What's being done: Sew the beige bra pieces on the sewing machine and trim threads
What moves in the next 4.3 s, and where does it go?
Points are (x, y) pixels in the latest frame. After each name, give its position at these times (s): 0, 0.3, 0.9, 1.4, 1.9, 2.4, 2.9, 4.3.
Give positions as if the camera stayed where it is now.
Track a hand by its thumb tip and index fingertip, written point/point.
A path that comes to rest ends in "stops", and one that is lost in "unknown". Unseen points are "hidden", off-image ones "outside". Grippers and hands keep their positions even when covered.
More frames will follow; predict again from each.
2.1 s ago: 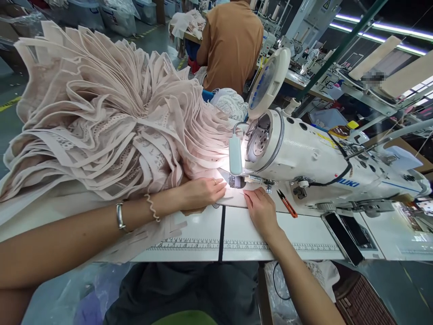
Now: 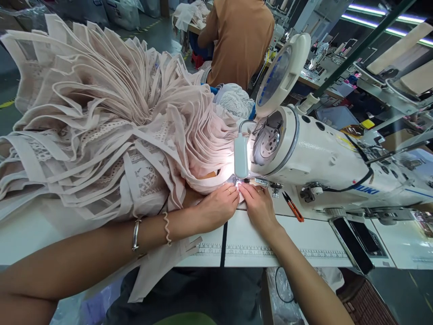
left hand: (235, 199)/(237, 200) (235, 200)/(242, 195) (235, 196)/(238, 193) (233, 194)/(237, 190) (222, 190)/(234, 189) (232, 182)/(232, 187) (229, 192)/(232, 198) (233, 190)/(228, 198)
right hand: (248, 193)/(236, 187) (253, 195)/(237, 184) (252, 194)/(237, 183) (252, 194)/(237, 181) (252, 194)/(237, 188) (252, 195)/(238, 187) (240, 194)/(237, 197) (247, 197)/(237, 194)

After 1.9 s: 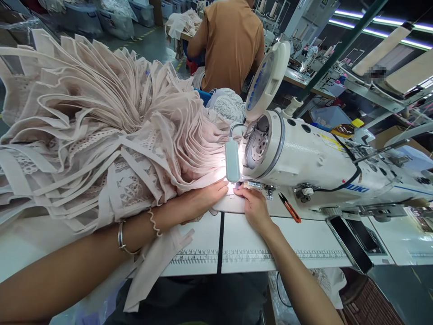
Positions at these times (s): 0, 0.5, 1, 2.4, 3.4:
left hand: (217, 194)/(230, 193) (227, 185)/(227, 190) (224, 196)/(228, 201) (228, 194)/(224, 201) (221, 197)/(231, 198)
right hand: (248, 197)/(233, 191) (248, 198)/(234, 190) (235, 198)/(233, 201) (242, 200)/(233, 198) (245, 201)/(231, 200)

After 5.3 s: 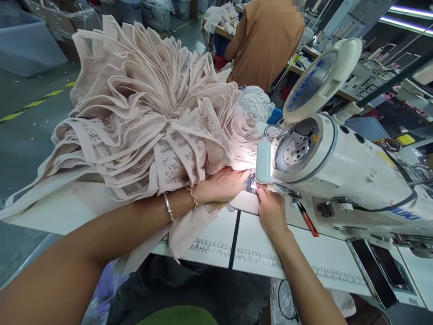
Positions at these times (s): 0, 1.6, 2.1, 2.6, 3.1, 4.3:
beige lace bra piece: (235, 164) (236, 164) (236, 146) (228, 162) hidden hidden
beige lace bra piece: hidden hidden hidden (209, 182) (210, 180) (216, 176)
right hand: (268, 197)/(254, 190) (265, 200)/(252, 184) (257, 192)/(253, 182) (226, 232)/(219, 221) (294, 191)/(290, 188) (250, 202)/(248, 205)

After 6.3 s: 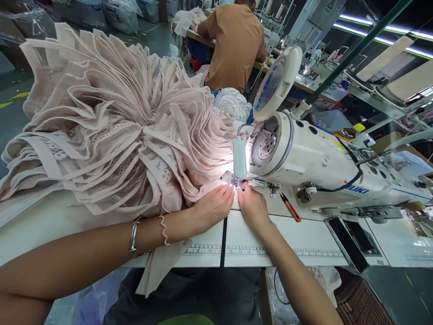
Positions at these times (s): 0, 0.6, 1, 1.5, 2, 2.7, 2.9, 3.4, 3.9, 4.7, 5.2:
beige lace bra piece: (206, 189) (208, 190) (207, 190) (206, 190) (205, 192) (206, 188) (206, 187) (206, 182) (207, 173) (210, 171) (210, 171)
left hand: (224, 196)/(233, 193) (228, 203)/(238, 198) (230, 203)/(238, 196) (229, 197)/(228, 203) (231, 200)/(237, 196) (230, 196)/(237, 194) (230, 196)/(237, 194) (225, 192)/(226, 198) (225, 187)/(230, 191) (223, 188)/(227, 190) unknown
right hand: (241, 191)/(241, 190) (243, 192)/(240, 196) (241, 202)/(239, 192) (245, 194)/(236, 189) (248, 195)/(237, 184) (249, 194)/(236, 184) (250, 194)/(236, 183) (251, 196)/(236, 185) (245, 194)/(234, 188) stops

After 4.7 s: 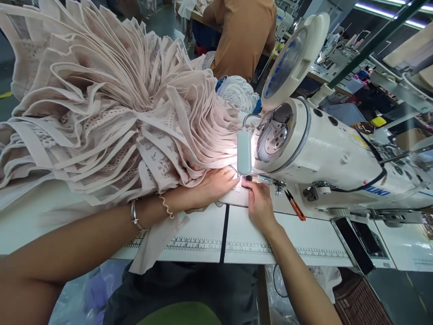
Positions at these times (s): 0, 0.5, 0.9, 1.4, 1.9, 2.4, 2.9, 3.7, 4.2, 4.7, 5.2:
right hand: (251, 190)/(240, 184) (249, 190)/(242, 186) (242, 191)/(238, 193) (246, 190)/(242, 192) (250, 196)/(237, 195) (251, 195)/(237, 192) (250, 193)/(238, 185) (253, 191)/(241, 179) (256, 191)/(241, 183) (253, 191)/(239, 178) (254, 193)/(240, 178)

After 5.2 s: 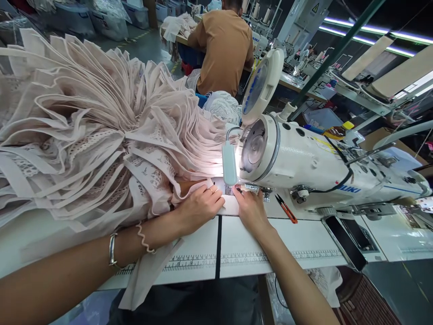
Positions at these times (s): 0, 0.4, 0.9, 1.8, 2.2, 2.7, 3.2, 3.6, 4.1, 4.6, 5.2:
beige lace bra piece: (196, 187) (196, 186) (195, 186) (199, 194) stops
left hand: (215, 197)/(214, 206) (213, 197)/(214, 204) (212, 198)/(214, 203) (221, 208)/(230, 204) (220, 206)/(225, 197) (220, 207)/(227, 201) (221, 212)/(234, 206) (222, 210)/(233, 204) (226, 207)/(233, 202) (225, 205)/(231, 203) (226, 205)/(234, 201)
right hand: (246, 200)/(231, 187) (246, 201)/(231, 186) (245, 200)/(230, 186) (254, 202)/(251, 201) (243, 201)/(240, 204) (243, 196)/(240, 196) (236, 201)/(235, 199) (238, 199)/(234, 198) (236, 207)/(231, 195) (240, 200)/(229, 192) (245, 200)/(231, 189)

